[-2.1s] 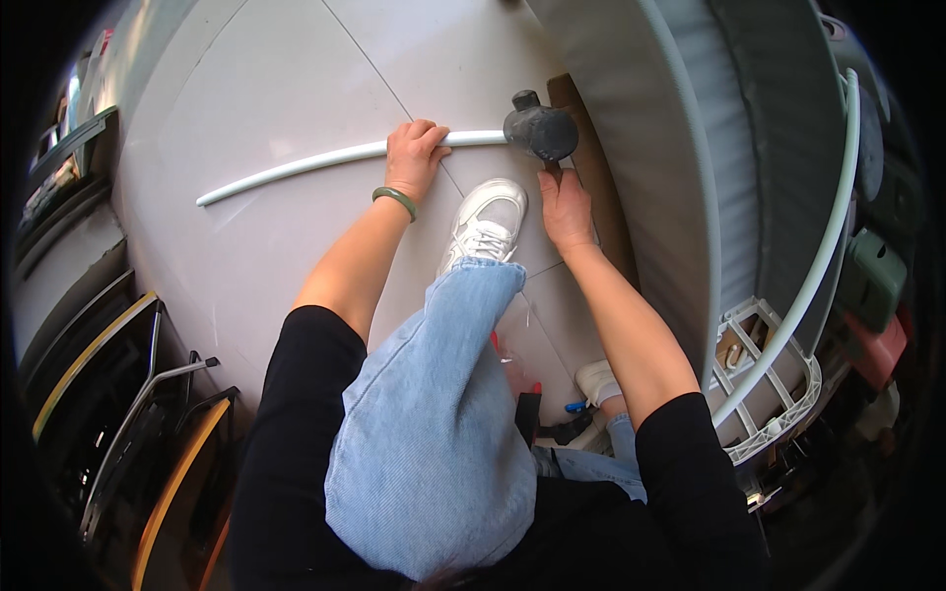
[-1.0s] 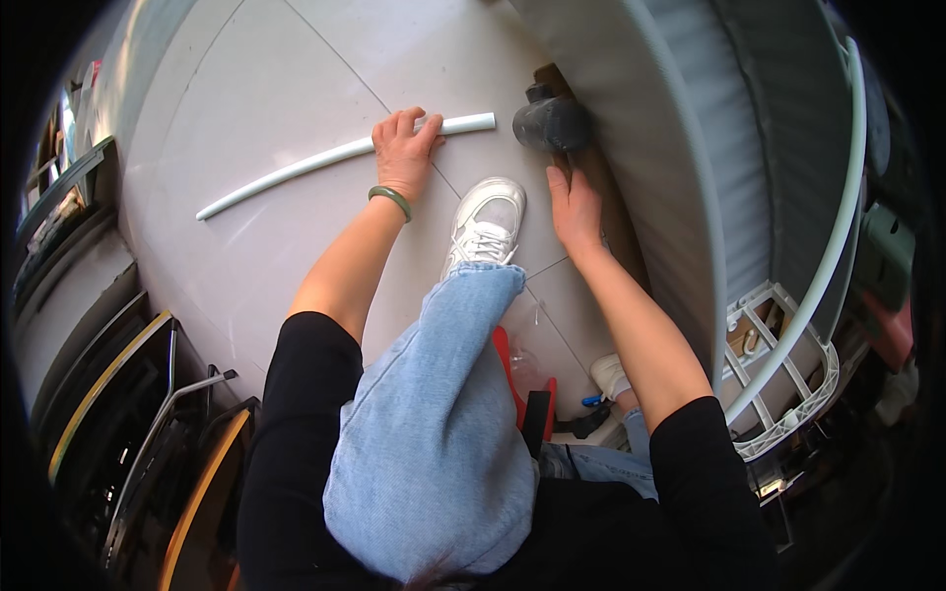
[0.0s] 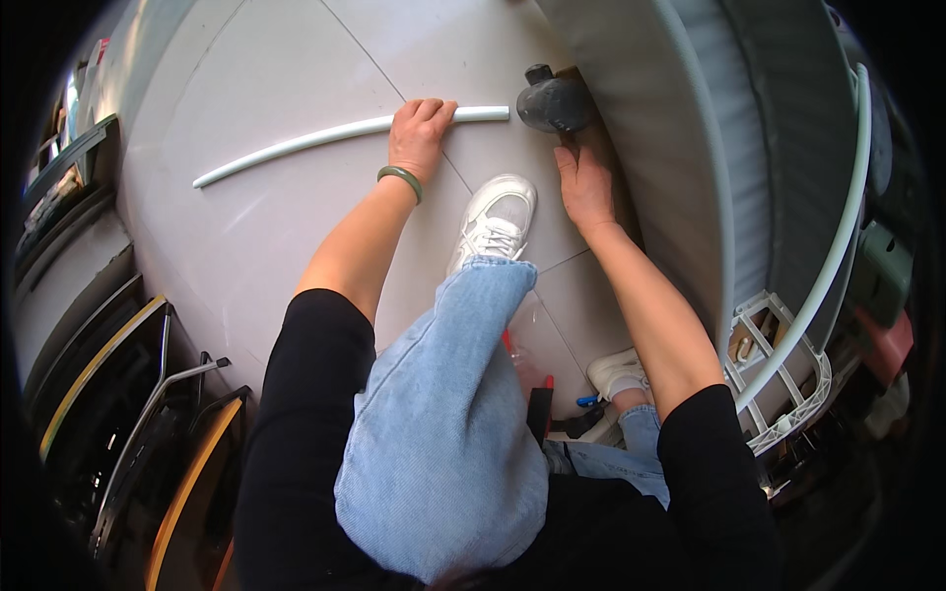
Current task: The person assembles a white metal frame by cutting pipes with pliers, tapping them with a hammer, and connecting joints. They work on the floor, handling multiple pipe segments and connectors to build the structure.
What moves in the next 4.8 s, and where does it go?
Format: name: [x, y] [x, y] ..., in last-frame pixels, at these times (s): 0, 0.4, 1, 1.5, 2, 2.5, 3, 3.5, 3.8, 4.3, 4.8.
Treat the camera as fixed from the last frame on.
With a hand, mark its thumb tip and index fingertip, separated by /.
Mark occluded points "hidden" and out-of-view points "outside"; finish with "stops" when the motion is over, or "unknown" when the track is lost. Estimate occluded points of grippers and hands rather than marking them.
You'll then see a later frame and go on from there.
black rubber mallet: [557, 112] [552, 103] [523, 142] [584, 139] [614, 245] [594, 218] [555, 131] [551, 120] [577, 148] [563, 145] [550, 116]
white metal pipe: [347, 130] [345, 132] [343, 131] [349, 140] [327, 271] [383, 153] [359, 151] [355, 157] [354, 159] [349, 139] [348, 143]
left hand: [440, 120]/[456, 102] [440, 124]/[452, 105] [438, 125]/[450, 106] [446, 134]/[451, 116] [438, 295]/[403, 231] [482, 136]/[472, 127] [474, 126]/[468, 116] [476, 134]/[467, 120] [468, 138]/[467, 121] [453, 118]/[460, 104] [458, 124]/[462, 111]
right hand: [555, 146]/[568, 148] [548, 139]/[558, 151] [532, 170]/[551, 168] [573, 179]/[580, 183] [605, 290]/[606, 273] [595, 261]/[595, 260] [541, 165]/[555, 171] [550, 160]/[568, 170] [572, 189]/[583, 202] [556, 184]/[563, 200] [532, 150]/[548, 155]

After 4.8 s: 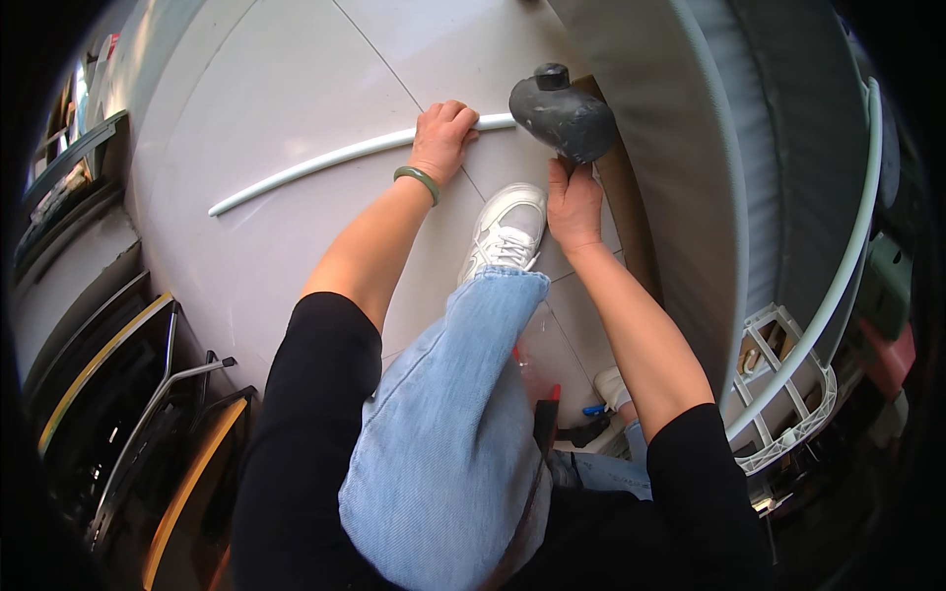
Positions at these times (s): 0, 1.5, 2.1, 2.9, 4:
black rubber mallet: [565, 126] [563, 209] [577, 230] outside [722, 575]
white metal pipe: [361, 148] [373, 190] [430, 226] hidden [847, 489]
left hand: [472, 131]/[477, 118] [426, 198]/[410, 163] [483, 256]/[459, 190] outside unknown
right hand: [547, 160]/[562, 165] [556, 247]/[556, 251] [573, 273]/[576, 278] outside [716, 564]/[712, 559]

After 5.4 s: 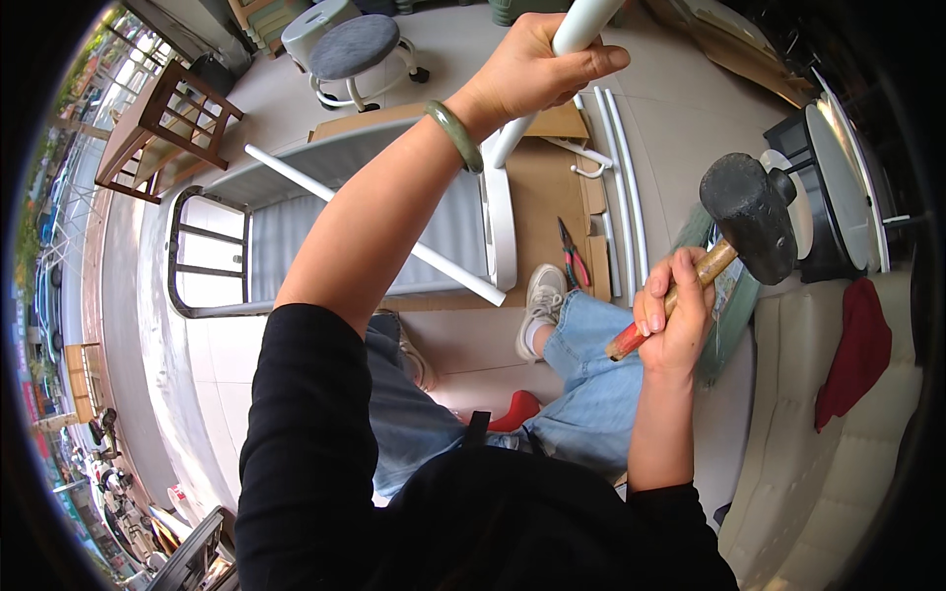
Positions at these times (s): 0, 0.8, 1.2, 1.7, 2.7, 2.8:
black rubber mallet: [738, 233] [701, 216] [693, 221] [692, 217] hidden hidden
white metal pipe: [554, 52] [528, 58] [529, 48] [512, 51] outside outside
left hand: [620, 57]/[588, 70] [578, 38]/[560, 51] [594, 35]/[576, 49] [569, 17]/[551, 40] [588, 1]/outside outside
right hand: [689, 254]/[679, 262] [649, 244]/[642, 258] [642, 243]/[633, 264] [640, 237]/[632, 259] unknown

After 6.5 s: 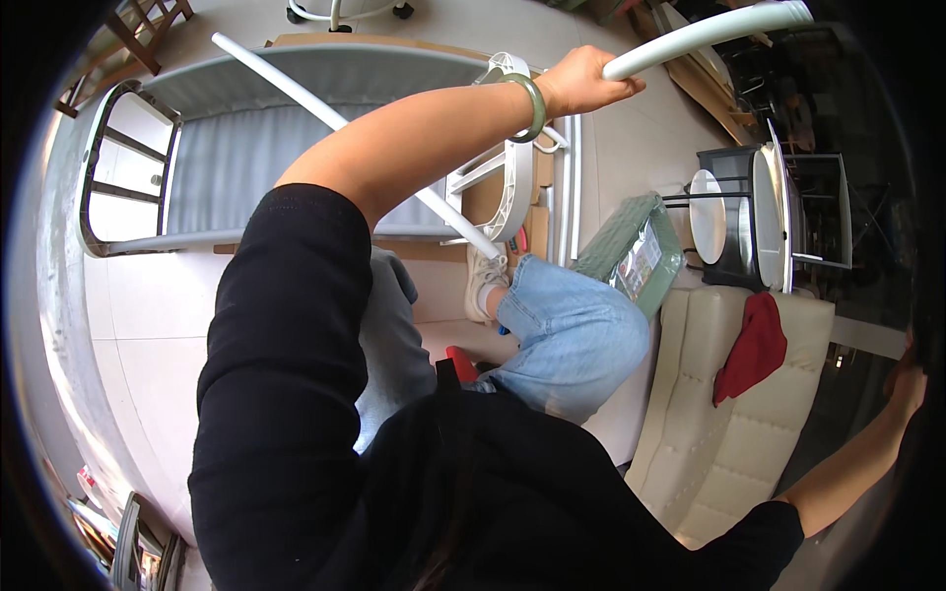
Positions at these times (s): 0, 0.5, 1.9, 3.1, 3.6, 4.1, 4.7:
left hand: [641, 90]/[621, 95] [642, 95]/[620, 96] [630, 104]/[606, 106] [622, 106]/[603, 110] [624, 104]/[600, 108] [616, 110]/[595, 110] [603, 110]/[589, 115]

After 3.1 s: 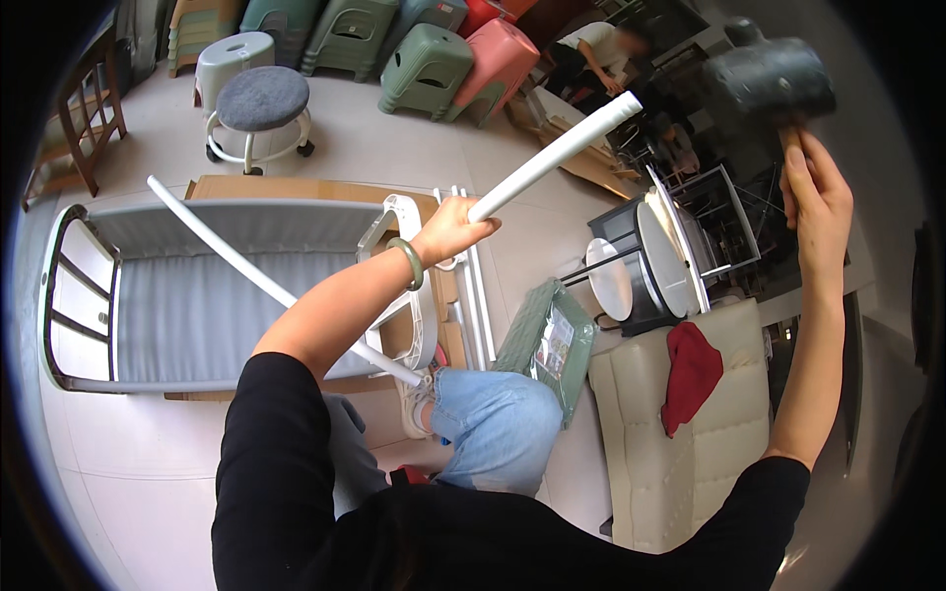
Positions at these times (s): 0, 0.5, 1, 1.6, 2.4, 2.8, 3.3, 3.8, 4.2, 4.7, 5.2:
black rubber mallet: [773, 92] hidden hidden [684, 73] [687, 78] [673, 99] [537, 274] [597, 274] [736, 86] [662, 68] [509, 256]
white metal pipe: [485, 207] [474, 213] [472, 214] [478, 211] [474, 210] [475, 205] [459, 203] [507, 184] [514, 180] [513, 177] [473, 219]
white metal pipe: [273, 290] [273, 290] [273, 290] [273, 290] [273, 290] [273, 290] [273, 290] [273, 290] [273, 290] [273, 290] [295, 299]
left hand: [497, 225]/[483, 232] [499, 223]/[480, 231] [494, 229]/[477, 232] [484, 231]/[473, 238] [474, 232]/[468, 237] [473, 229]/[462, 236] [458, 226]/[439, 219] [520, 144]/[497, 158] [532, 149]/[511, 162] [536, 147]/[522, 151] [315, 235]/[267, 227]

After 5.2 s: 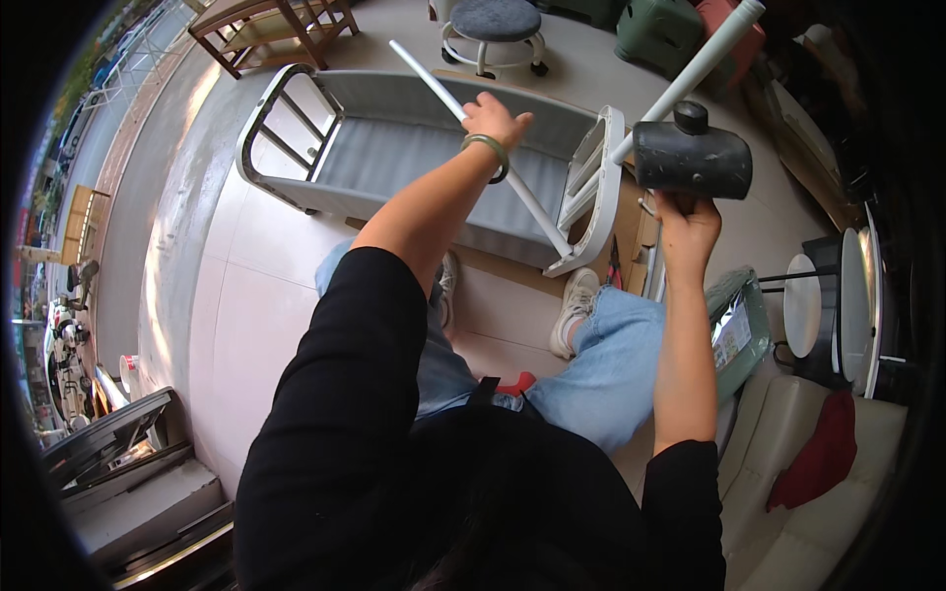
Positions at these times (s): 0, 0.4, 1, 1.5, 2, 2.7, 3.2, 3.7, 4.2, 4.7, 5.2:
black rubber mallet: [690, 165] [610, 176] [647, 178] [674, 181] [675, 182] [673, 182] [673, 182] [671, 182] [672, 184] [584, 109] hidden
white metal pipe: [488, 148] [465, 144] [238, 144] [171, 180] [179, 175] [156, 164] [168, 165] [191, 178] [195, 180] [166, 167] [133, 173]
left hand: [526, 119]/[484, 103] [479, 134]/[476, 138] [253, 113]/[249, 121] [159, 153]/[163, 167] [186, 145]/[196, 162] [153, 135]/[156, 140] [154, 127]/[161, 152] [205, 146]/[204, 173] [210, 149]/[207, 176] [189, 133]/[190, 146] [143, 93]/[158, 95]
right hand: [657, 188]/[663, 186] [602, 207]/[609, 197] [657, 210]/[650, 189] [683, 210]/[676, 183] [686, 208]/[678, 185] [684, 209]/[677, 190] [685, 210]/[676, 188] [684, 206]/[676, 185] [682, 209]/[675, 188] [600, 149]/[601, 142] unknown

